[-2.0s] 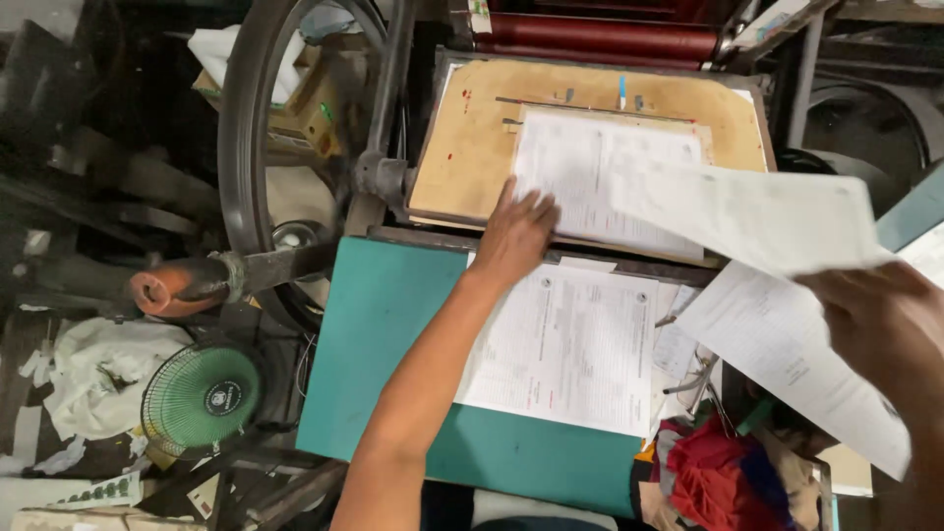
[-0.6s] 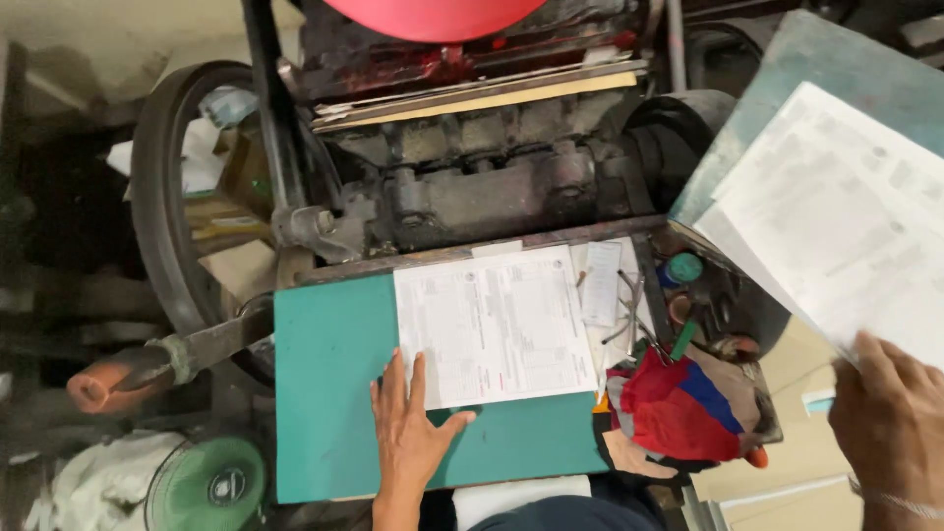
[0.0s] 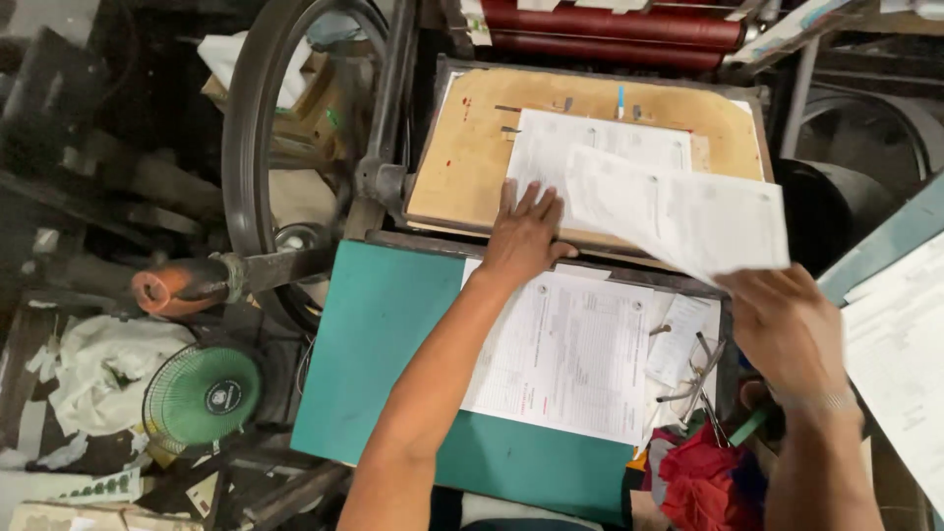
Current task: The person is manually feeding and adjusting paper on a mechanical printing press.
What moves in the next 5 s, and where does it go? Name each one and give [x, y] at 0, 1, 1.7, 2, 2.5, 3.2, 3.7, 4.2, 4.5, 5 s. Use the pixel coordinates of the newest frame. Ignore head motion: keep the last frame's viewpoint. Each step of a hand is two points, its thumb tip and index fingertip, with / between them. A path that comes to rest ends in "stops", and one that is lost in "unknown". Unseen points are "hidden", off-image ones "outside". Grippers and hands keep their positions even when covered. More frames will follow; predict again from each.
white printed form sheet: [590, 155] [615, 387] [615, 387] [615, 387] hidden hidden hidden hidden hidden hidden
white printed form sheet: [679, 214] hidden [663, 164] [655, 173] [522, 369] [554, 368] [554, 368] [554, 368] hidden hidden
white printed form sheet: [903, 361] outside [943, 437] [765, 290] [596, 174] hidden hidden [586, 174] [532, 342] [547, 367]
white printed form sheet: hidden hidden hidden outside outside outside outside [695, 233] [599, 170] hidden
left hand: [573, 252]/[555, 201] [477, 403]/[463, 346] unknown
right hand: [746, 288]/[721, 282] outside outside [859, 396]/[834, 379] [661, 213]/[644, 198] outside [914, 508]/[939, 505] [766, 307]/[741, 296] [660, 208]/[646, 203] [775, 436]/[837, 407]

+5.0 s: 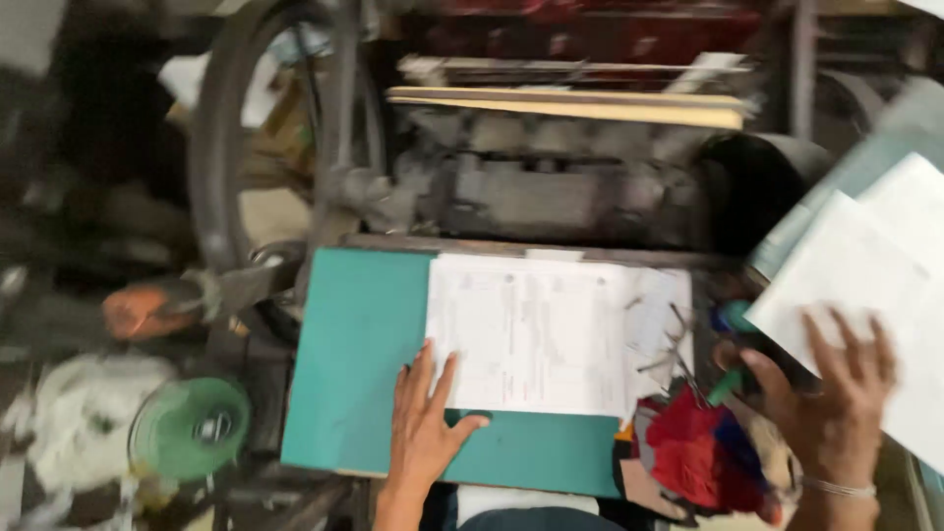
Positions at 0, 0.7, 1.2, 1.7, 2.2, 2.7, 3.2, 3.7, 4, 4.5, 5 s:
white printed form sheet: hidden hidden [536, 181] [507, 328] [534, 330] [534, 330] [534, 330] hidden hidden hidden hidden
white printed form sheet: [863, 302] [877, 309] [590, 167] [559, 146] [556, 149] [553, 151] [550, 153] [517, 331] [529, 329] stops
white printed form sheet: hidden hidden hidden hidden [919, 318] [833, 332] [622, 196] [553, 144] [554, 142] [556, 138] [560, 132]
white printed form sheet: hidden hidden hidden hidden hidden [881, 242] [881, 242] [881, 242] [881, 242] [905, 309] [748, 240]
left hand: [485, 424]/[449, 354] [488, 356]/[457, 316] [516, 233]/[507, 205] [461, 397]/[448, 358] [533, 391]/[500, 327] [724, 365]/[729, 360] [514, 237]/[512, 205] [459, 404]/[445, 364] [484, 420]/[449, 357] [489, 409]/[448, 347] [560, 241]/[542, 192]
right hand: [745, 354]/[794, 316] [868, 422]/[879, 396] [675, 210]/[656, 214] [671, 182]/[681, 148] [809, 324]/[902, 278] [856, 419]/[832, 383] [718, 236]/[699, 229] [593, 197]/[590, 158] [706, 309]/[713, 254] [932, 447]/outside [798, 328]/[791, 321]

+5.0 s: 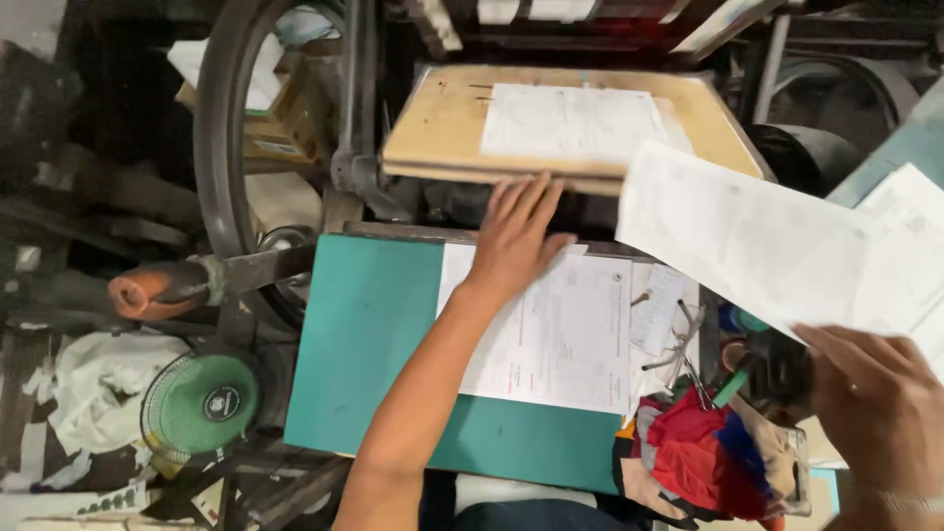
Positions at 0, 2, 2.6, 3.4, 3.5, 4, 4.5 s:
white printed form sheet: [767, 248] [574, 115] [523, 299] [540, 333] stops
white printed form sheet: hidden [808, 293] [574, 128] [584, 117] [585, 116] [592, 108] [550, 215]
white printed form sheet: hidden hidden [849, 291] [930, 316] [929, 324] [900, 308] [606, 150]
left hand: [567, 239]/[550, 187] [548, 273]/[536, 231] [452, 351]/[466, 333] [479, 405]/[446, 347] [481, 406]/[446, 346] [541, 299]/[526, 259] [490, 252]/[503, 234]
right hand: [813, 344]/[807, 336] [869, 436]/[875, 390] [657, 163]/[647, 158] [926, 464]/outside [927, 454]/outside [898, 446]/[904, 404] [682, 193]/[665, 190]

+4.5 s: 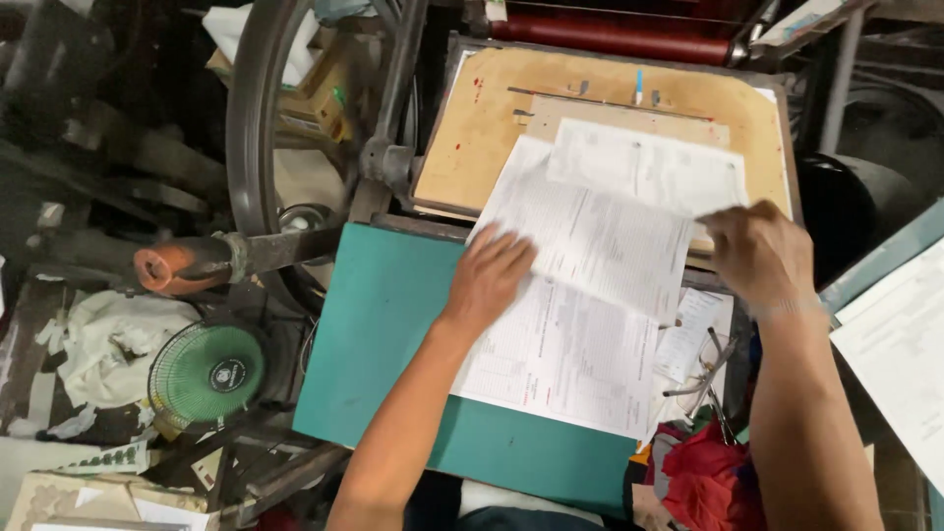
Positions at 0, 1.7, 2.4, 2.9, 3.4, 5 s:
orange-handled press lever: [180, 265] [180, 265] [180, 265] [221, 62] [188, 166] [186, 266]
white printed form sheet: [583, 236] [571, 344] hidden hidden hidden hidden
white printed form sheet: [646, 170] [625, 159] [523, 349] [523, 349] [523, 349] hidden
white printed form sheet: hidden [822, 287] [634, 139] hidden hidden [552, 343]
left hand: [514, 264]/[530, 247] [609, 256]/[595, 192] [439, 422]/[409, 361] [224, 30]/[211, 48] [192, 148]/[171, 139] [506, 425]/[467, 354]
right hand: [724, 227]/[705, 221] [881, 386]/[865, 383] [702, 191]/[687, 180] unknown

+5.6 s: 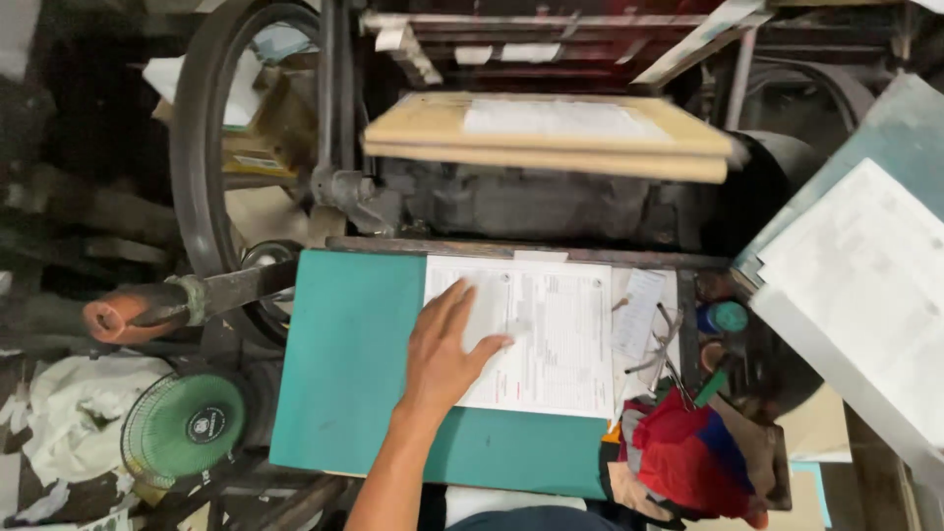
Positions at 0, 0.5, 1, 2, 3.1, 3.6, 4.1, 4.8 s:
white printed form sheet: [549, 118] [540, 191] [501, 340] [527, 332] hidden hidden hidden hidden
white printed form sheet: [748, 233] [653, 177] [540, 141] hidden [529, 330] [529, 330] [529, 330] hidden
white printed form sheet: hidden hidden hidden [882, 306] [559, 122] [559, 122] [559, 122] [497, 326]
white printed form sheet: hidden hidden hidden hidden [790, 309] [798, 293] [804, 282] [541, 146]
left hand: [508, 337]/[469, 287] [495, 238]/[499, 210] [445, 409]/[419, 365] [478, 346]/[451, 305] [478, 417]/[429, 345] [483, 404]/[450, 338] [527, 264]/[514, 226] [422, 385]/[437, 367]

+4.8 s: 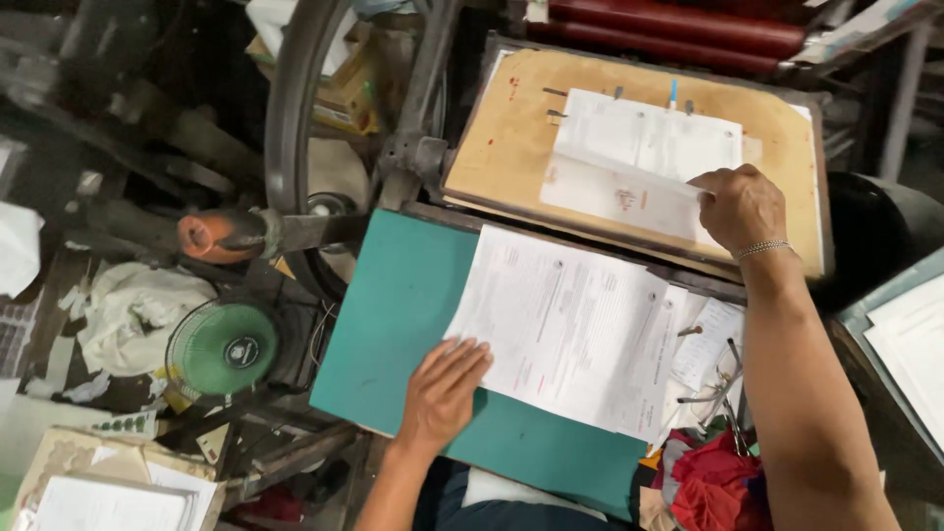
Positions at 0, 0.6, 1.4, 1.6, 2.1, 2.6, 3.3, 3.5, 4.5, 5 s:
white printed form sheet: [561, 329] [603, 342] [603, 342] [603, 342] hidden hidden hidden hidden hidden hidden
white printed form sheet: [646, 148] [659, 144] [683, 139] [662, 144] [564, 333] [603, 349] [603, 349] [603, 349] hidden hidden
white printed form sheet: [912, 361] outside [878, 340] [739, 226] [651, 146] [625, 210] [590, 300] [576, 334] stops
white printed form sheet: hidden hidden hidden outside outside outside outside [875, 321] hidden hidden
left hand: [467, 368]/[486, 355] [514, 408]/[494, 341] [619, 277]/[618, 223] [630, 239]/[614, 170] [481, 377]/[497, 352] [513, 414]/[493, 346] [545, 347]/[526, 298] [644, 258]/[636, 195] [512, 418]/[496, 345] [520, 402]/[491, 334]
right hand: [707, 195]/[694, 185] [929, 494]/outside [932, 465]/[915, 450] [833, 319]/[809, 317] [710, 202]/[705, 182] [929, 514]/outside outside [924, 432]/[907, 426] [808, 377]/[842, 364] outside

